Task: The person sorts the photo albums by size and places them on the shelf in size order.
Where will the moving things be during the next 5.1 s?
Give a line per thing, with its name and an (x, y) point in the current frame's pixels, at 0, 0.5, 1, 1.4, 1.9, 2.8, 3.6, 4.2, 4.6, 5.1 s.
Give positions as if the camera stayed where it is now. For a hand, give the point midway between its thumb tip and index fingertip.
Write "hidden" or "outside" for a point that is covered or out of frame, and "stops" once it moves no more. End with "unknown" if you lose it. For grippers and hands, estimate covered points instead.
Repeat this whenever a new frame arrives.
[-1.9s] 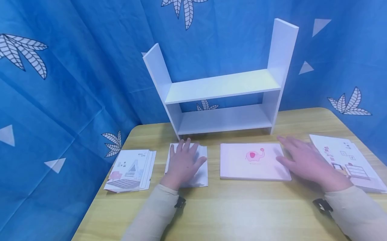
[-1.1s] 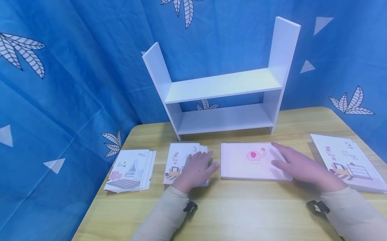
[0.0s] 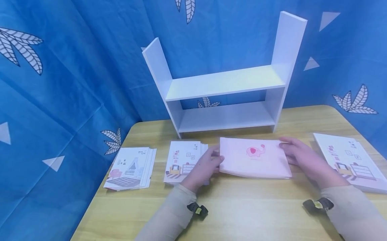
pink elephant album stack: (254, 157) (245, 155) (236, 143) (228, 123) (218, 92) (222, 79) (220, 81) stops
left hand: (219, 151) (218, 149) (207, 140) (195, 123) (181, 93) (203, 88) (202, 88) (200, 86) (195, 88) (185, 109)
right hand: (279, 141) (271, 141) (261, 134) (256, 110) (247, 87) (239, 79) (236, 87) (241, 87) (244, 87) (250, 97)

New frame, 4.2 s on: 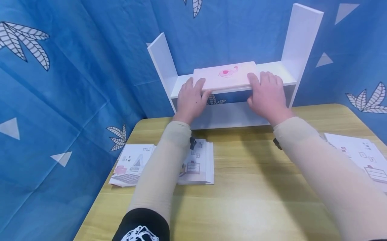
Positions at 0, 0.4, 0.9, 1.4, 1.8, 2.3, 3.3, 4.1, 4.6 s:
small white album stack with furniture cover: (193, 162) (193, 162) (193, 162) (193, 162) (193, 162) (198, 162) (205, 159) (207, 160) (210, 139)
left hand: (206, 83) (201, 85) (191, 106) (184, 134) (178, 137) (182, 140) (193, 142) (196, 142) (194, 133)
right hand: (249, 84) (252, 85) (258, 95) (234, 133) (233, 146) (225, 153) (233, 148) (210, 161) (224, 136)

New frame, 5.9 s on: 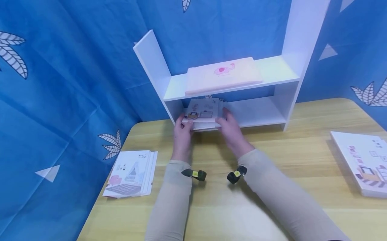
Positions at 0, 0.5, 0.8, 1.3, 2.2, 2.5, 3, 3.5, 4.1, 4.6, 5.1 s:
small white album stack with furniture cover: (203, 112) (197, 115) (194, 115) (194, 114) (197, 117) stops
small white album stack with pyramid cover: (131, 173) (131, 173) (131, 173) (131, 173) (131, 173) (131, 173) (136, 174) (146, 171) (158, 167) (202, 168) (226, 164)
left hand: (185, 116) (181, 121) (178, 125) (177, 125) (175, 125) (159, 133) (134, 159) unknown
right hand: (219, 112) (207, 119) (202, 125) (203, 127) (212, 135) (215, 139) (215, 148) (216, 151) (215, 151) (215, 150) (230, 144)

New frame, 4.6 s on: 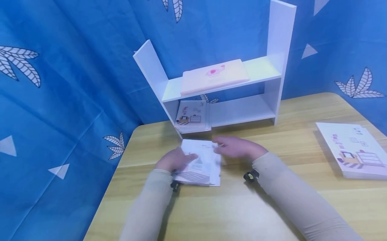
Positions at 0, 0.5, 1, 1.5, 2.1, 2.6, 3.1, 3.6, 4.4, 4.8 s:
small white album stack with pyramid cover: (199, 162) (220, 158) (230, 153) (233, 145) (230, 149) (228, 143) (224, 132) (216, 126) (224, 111) (224, 106)
left hand: (188, 155) (207, 147) (217, 147) (222, 139) (218, 143) (212, 136) (205, 129) (200, 127) (210, 117) (209, 108)
right hand: (210, 145) (224, 139) (230, 134) (233, 128) (235, 129) (237, 118) (235, 114) (227, 122) (236, 112) (232, 110)

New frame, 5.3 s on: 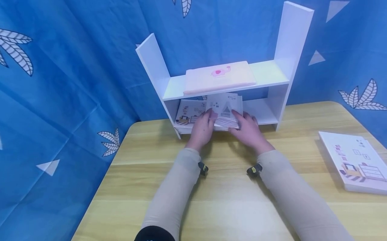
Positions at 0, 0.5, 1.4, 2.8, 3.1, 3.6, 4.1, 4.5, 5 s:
small white album stack with pyramid cover: (224, 110) (222, 112) (221, 114) (214, 114) stops
white album stack with furniture cover: (355, 161) (355, 161) (355, 161) (347, 162) (320, 165) (282, 167) (267, 166) stops
left hand: (211, 112) (212, 115) (200, 117) (238, 136) (244, 144) (247, 152) stops
right hand: (228, 119) (228, 120) (233, 117) (322, 140) (301, 146) (265, 150) (253, 146) (269, 138) (269, 137)

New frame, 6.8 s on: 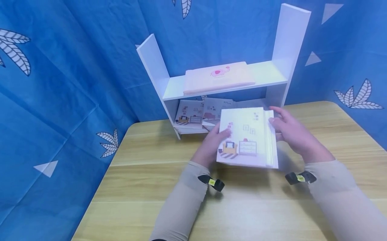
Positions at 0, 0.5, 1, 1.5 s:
white album stack with furniture cover: (247, 137) (238, 123) (244, 115) (248, 107)
left hand: (226, 123) (217, 117) (223, 115) (234, 114)
right hand: (268, 112) (256, 123) (256, 118) (255, 106)

